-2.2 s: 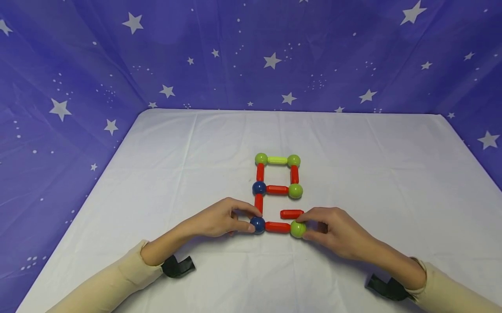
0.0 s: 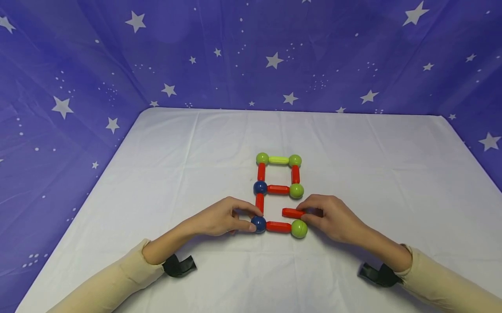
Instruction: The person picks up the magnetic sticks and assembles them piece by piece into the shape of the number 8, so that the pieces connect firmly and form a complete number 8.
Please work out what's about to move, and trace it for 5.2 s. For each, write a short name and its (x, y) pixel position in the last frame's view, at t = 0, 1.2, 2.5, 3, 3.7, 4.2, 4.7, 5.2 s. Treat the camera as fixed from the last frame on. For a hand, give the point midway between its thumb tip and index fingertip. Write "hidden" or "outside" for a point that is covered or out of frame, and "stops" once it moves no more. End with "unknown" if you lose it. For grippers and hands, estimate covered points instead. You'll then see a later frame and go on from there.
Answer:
red magnetic stick: (294, 214) (313, 198) (300, 207) (299, 207) stops
right hand: (299, 218) (320, 203) (300, 216) (299, 213) (296, 217) (294, 224) stops

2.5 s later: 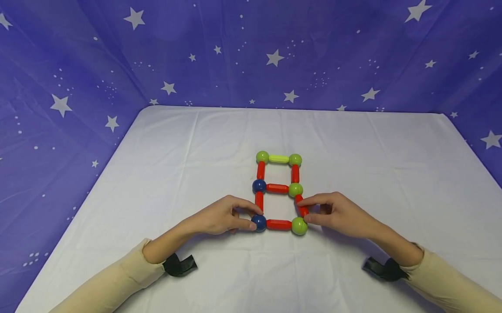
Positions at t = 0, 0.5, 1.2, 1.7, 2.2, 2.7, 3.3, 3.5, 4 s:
right hand: (301, 215) (300, 212) (297, 216) (295, 223) (294, 223) (293, 223) (294, 221) stops

